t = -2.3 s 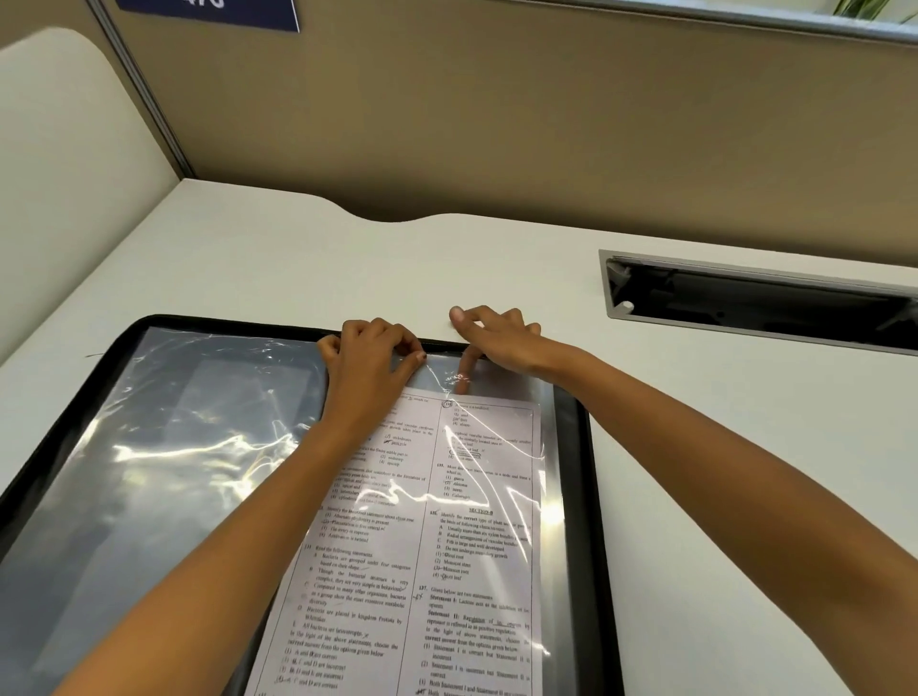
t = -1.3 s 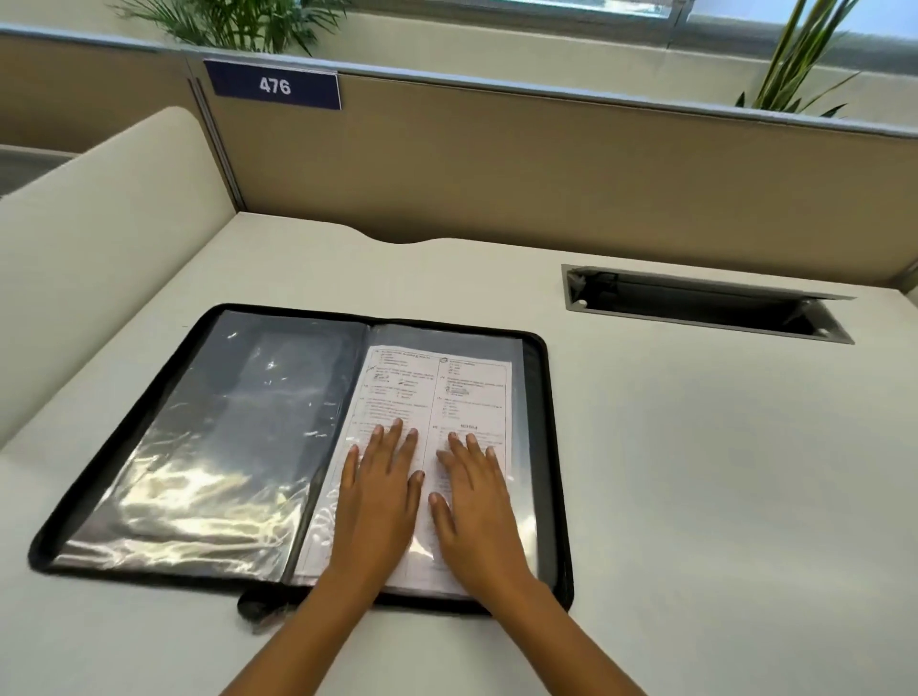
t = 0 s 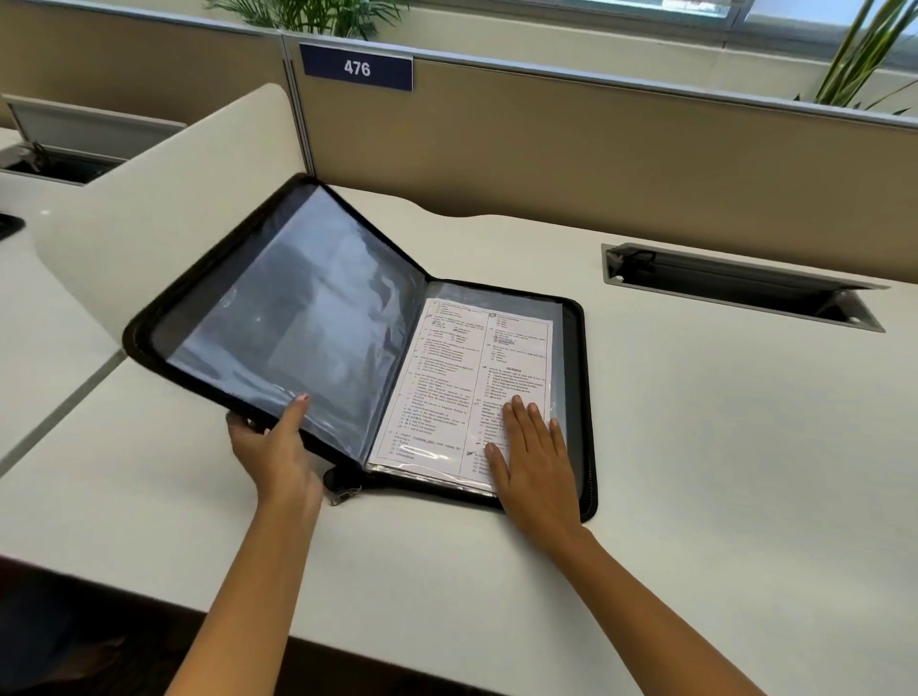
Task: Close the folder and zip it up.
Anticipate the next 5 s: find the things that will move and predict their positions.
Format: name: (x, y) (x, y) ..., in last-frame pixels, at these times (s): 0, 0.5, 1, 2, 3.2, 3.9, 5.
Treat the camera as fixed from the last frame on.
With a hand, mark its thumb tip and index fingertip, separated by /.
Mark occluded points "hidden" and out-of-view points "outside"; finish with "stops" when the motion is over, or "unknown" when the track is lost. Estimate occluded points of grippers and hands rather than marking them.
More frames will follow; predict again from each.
navy blue zip folder: (394, 373) (455, 369) (501, 369) (503, 390) (496, 391) (502, 389) (507, 391)
left hand: (309, 390)/(265, 375) (415, 358)/(398, 323) (524, 461)/(558, 399) (312, 483)/(365, 452) (322, 473)/(349, 472) (323, 479)/(352, 476) (466, 501)/(476, 467)
right hand: (493, 445)/(511, 404) (519, 463)/(521, 444) (578, 495)/(585, 481) (460, 508)/(440, 490) (397, 493)/(406, 513) (494, 524)/(511, 538) (586, 530)/(596, 528)

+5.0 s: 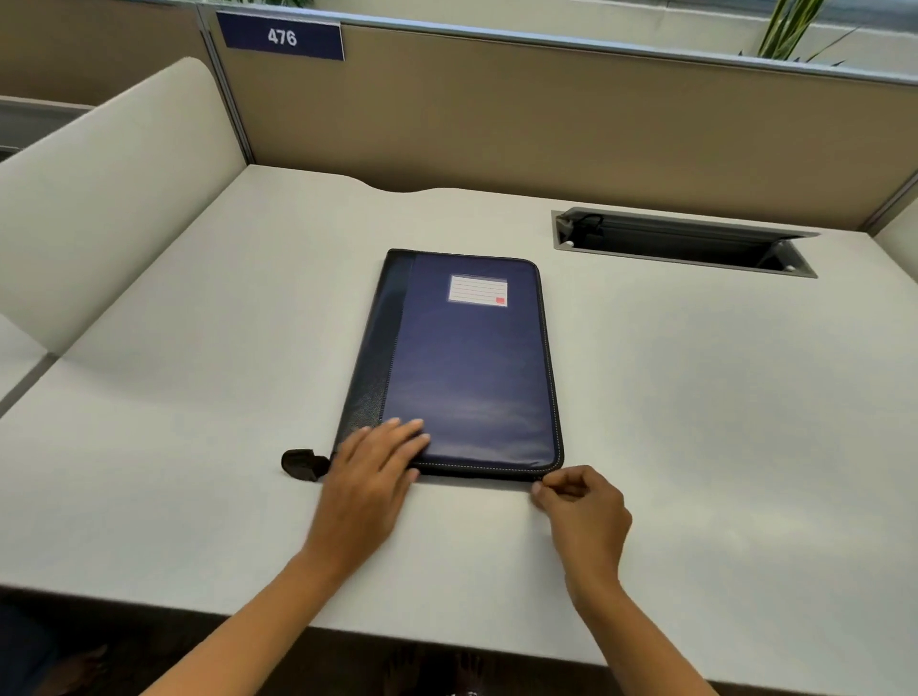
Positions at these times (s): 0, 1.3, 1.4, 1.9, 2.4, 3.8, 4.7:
navy blue zip folder: (453, 359) (455, 357) (454, 358) (454, 361) (454, 366) (450, 365) (449, 389)
left hand: (420, 470)/(428, 436) (506, 465)/(530, 431) (510, 463)/(530, 431) (506, 463)/(530, 435) (545, 372)/(562, 378) (565, 375)/(552, 381) (543, 267)/(534, 267)
right hand: (538, 485)/(546, 482) (577, 406)/(577, 389) (574, 390)/(573, 374) (562, 318)/(555, 305) (552, 315)/(546, 311) (558, 301)/(551, 298) (543, 271)/(554, 253)

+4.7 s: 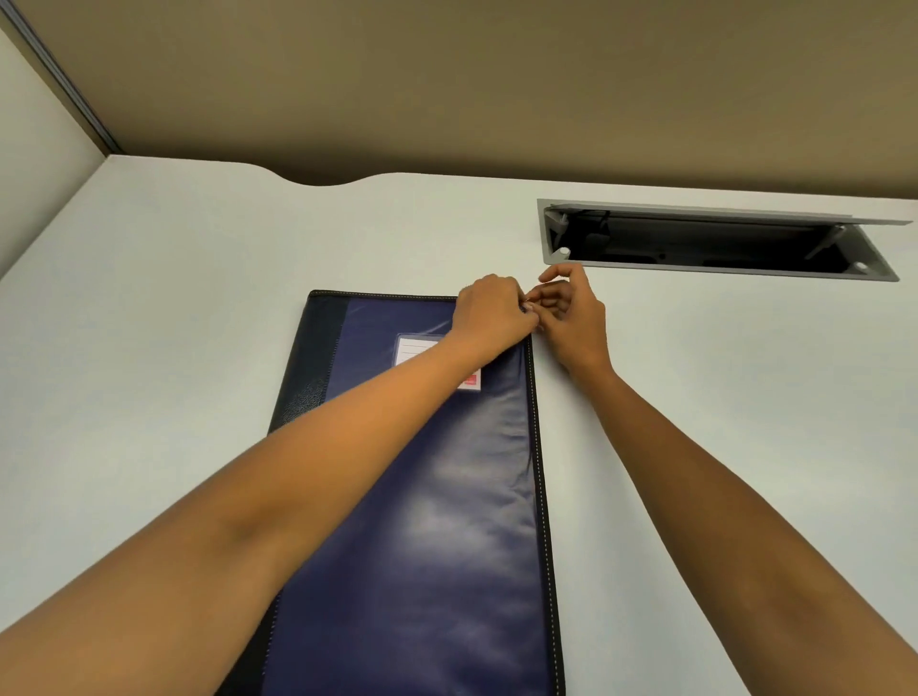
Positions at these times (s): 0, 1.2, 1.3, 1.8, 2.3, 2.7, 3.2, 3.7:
left hand: (529, 309)/(517, 305) (506, 279)/(504, 277) (495, 273)/(493, 272) (409, 280)/(404, 278) (300, 286)/(288, 284) (288, 294)/(281, 317) (295, 400)/(269, 387) (302, 396)/(267, 362)
right hand: (530, 309)/(544, 283) (512, 309)/(521, 318) (513, 309)/(523, 320) (512, 309)/(523, 318) (511, 307)/(522, 317) (514, 312)/(521, 329) (522, 395)/(528, 412) (516, 396)/(541, 367)

